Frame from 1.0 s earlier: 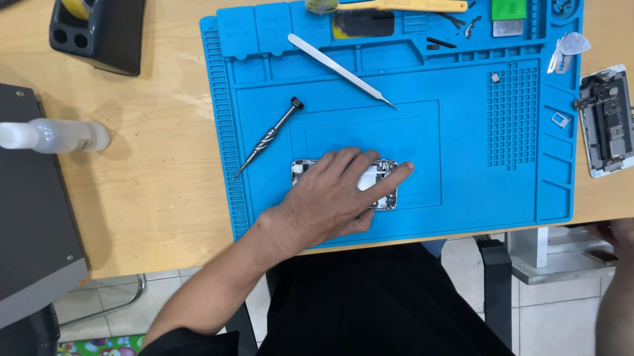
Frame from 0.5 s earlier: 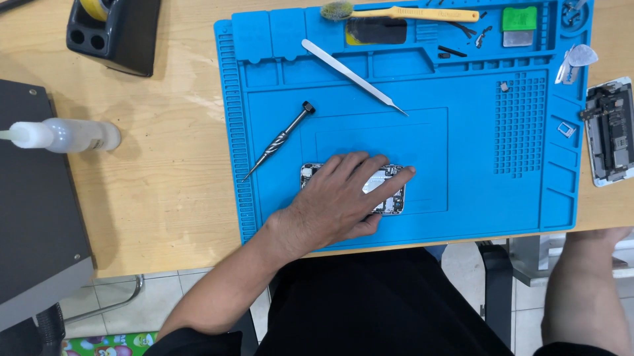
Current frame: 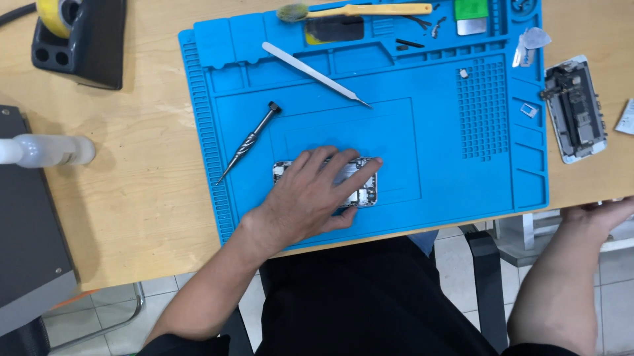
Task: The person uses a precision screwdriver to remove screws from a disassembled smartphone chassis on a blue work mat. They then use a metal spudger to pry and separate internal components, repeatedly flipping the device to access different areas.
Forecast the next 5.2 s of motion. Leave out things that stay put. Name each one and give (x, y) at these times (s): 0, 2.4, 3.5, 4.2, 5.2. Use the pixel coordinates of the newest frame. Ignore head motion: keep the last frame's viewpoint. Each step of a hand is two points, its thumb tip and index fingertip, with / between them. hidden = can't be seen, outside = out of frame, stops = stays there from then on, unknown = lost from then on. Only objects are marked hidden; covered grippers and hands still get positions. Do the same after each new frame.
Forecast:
open silver smartphone chassis: (327, 183) (367, 180) (377, 189) (373, 193) (370, 198)
left hand: (357, 208)/(378, 163) (355, 148)/(344, 112) (350, 169)/(344, 114) (347, 174)/(340, 117) (344, 179)/(335, 121)

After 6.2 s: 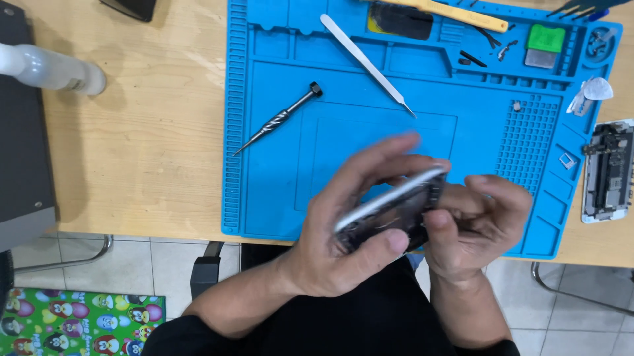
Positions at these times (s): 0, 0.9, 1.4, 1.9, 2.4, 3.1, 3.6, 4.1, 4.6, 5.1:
open silver smartphone chassis: (391, 213) (169, 194) (301, 184) (310, 181) (302, 177) (300, 178) (296, 176) (292, 180) (294, 185) (297, 185)
precision screwdriver with spiral grip: (277, 120) (328, 98) (400, 214) (359, 222) (357, 218) (356, 215) (347, 208) (338, 212) (344, 214) (345, 214)
left hand: (397, 233)/(399, 143) (149, 235)/(126, 121) (348, 221)/(259, 177) (350, 225)/(272, 180) (343, 224)/(269, 179) (344, 220)/(268, 177) (344, 205)/(263, 170) (333, 211)/(260, 158) (330, 215)/(260, 156) (337, 214)/(256, 154)
right hand: (431, 215)/(466, 188) (348, 109)/(341, 94) (428, 227)/(431, 214) (377, 236)/(381, 224) (377, 226)/(382, 219) (374, 223)/(381, 215) (364, 221)/(370, 213) (351, 237)/(353, 218) (356, 237)/(359, 219) (361, 239)/(363, 218)

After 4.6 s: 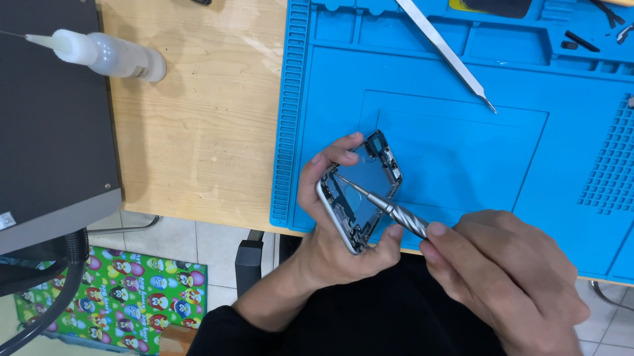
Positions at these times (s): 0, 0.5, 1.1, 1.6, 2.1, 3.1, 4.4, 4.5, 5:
open silver smartphone chassis: (361, 190) (362, 189) (373, 184) (373, 179) stops
precision screwdriver with spiral grip: (412, 222) (413, 223) (412, 222) (404, 216) (405, 216) (427, 213) (403, 219) (402, 218) (407, 205)
right hand: (423, 249)/(430, 230) (428, 251)/(435, 230) (424, 241)/(434, 228) (417, 242)/(421, 225) (416, 243)/(421, 224) (434, 238)/(442, 222) (412, 240)/(421, 227) (411, 240)/(419, 227) (417, 223)/(429, 217)

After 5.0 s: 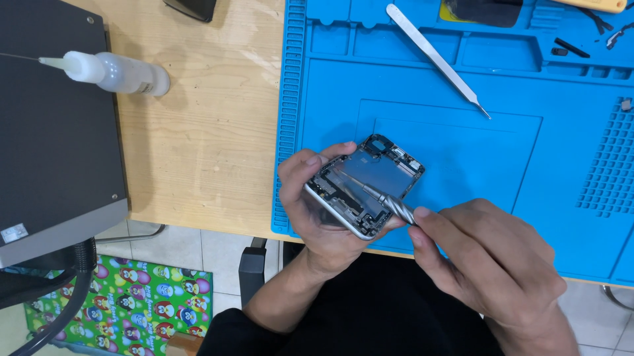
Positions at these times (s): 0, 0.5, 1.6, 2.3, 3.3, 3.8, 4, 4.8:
open silver smartphone chassis: (366, 184) (364, 184) (362, 181) (352, 205) (434, 224) (457, 197) (462, 163) (458, 129)
precision screwdriver with spiral grip: (400, 210) (400, 207) (393, 201) (486, 173) (455, 175) stops
left hand: (402, 226)/(315, 163) (400, 225)/(313, 161) (394, 223)/(311, 156) (374, 256)/(290, 178) (382, 255)/(377, 164) (403, 215)/(398, 155) (453, 166)/(473, 109) (440, 116)/(448, 95)
right hand: (411, 227)/(422, 221) (410, 224)/(422, 218) (406, 226)/(403, 208) (500, 196)/(506, 191) (417, 244)/(450, 179) (439, 219)/(470, 161) (447, 190)/(470, 113) (450, 167)/(473, 104)

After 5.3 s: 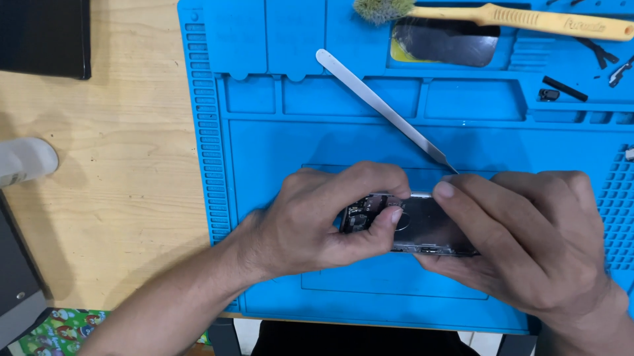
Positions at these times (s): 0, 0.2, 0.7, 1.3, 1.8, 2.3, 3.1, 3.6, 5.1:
open silver smartphone chassis: (415, 223) (413, 223) (369, 129) (385, 333) (384, 308) (358, 296) (358, 295) (357, 295) (383, 307)
flat silver metal spudger: (387, 112) (387, 112) (387, 112) (427, 124) outside (429, 319) (427, 322) (428, 323) (478, 338)
left hand: (398, 211)/(402, 194) (395, 210)/(401, 191) (284, 128)/(266, 101) (326, 312)/(324, 295) (359, 294)/(347, 272) (355, 286)/(340, 270) (353, 286)/(343, 269) (352, 285)/(342, 270) (356, 294)/(351, 273)
right hand: (422, 259)/(444, 191) (422, 258)/(446, 189) (530, 202)/(570, 135) (487, 175)/(501, 158) (425, 312)/(443, 312) (403, 305)/(412, 292) (399, 310)/(394, 284) (392, 311)/(395, 290) (439, 310)/(451, 297)

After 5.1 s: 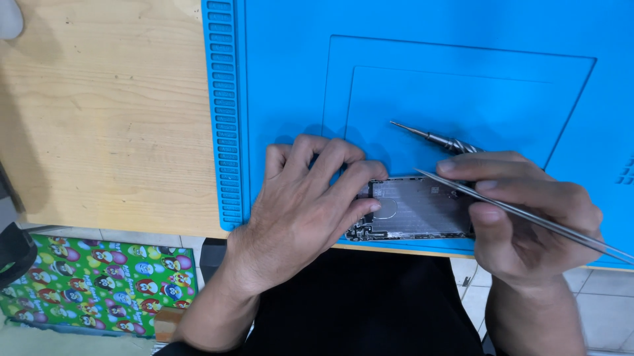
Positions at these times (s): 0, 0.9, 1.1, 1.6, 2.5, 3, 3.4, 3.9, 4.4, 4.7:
open silver smartphone chassis: (414, 208) (438, 239) (455, 184) (467, 118) (463, 121) (462, 122) (461, 126) (509, 132) (499, 162) (493, 158)
flat silver metal spudger: (535, 219) (525, 18) stops
left hand: (382, 197)/(380, 171) (398, 235)/(391, 204) (469, 135)/(481, 81) (495, 63)/(519, 2) (497, 67)/(517, 10) (494, 67)/(519, 9) (491, 74)/(517, 16) (487, 100)/(518, 60) (462, 128)/(484, 105) (468, 123)/(512, 41)
right hand: (482, 201)/(495, 190) (500, 147)/(522, 108) (505, 132)/(504, 80) (509, 102)/(524, 63) (510, 105)/(528, 72) (509, 108)/(528, 72) (506, 112)/(530, 77) (522, 117)/(554, 44) (521, 132)/(538, 48) (516, 121)/(495, 86)

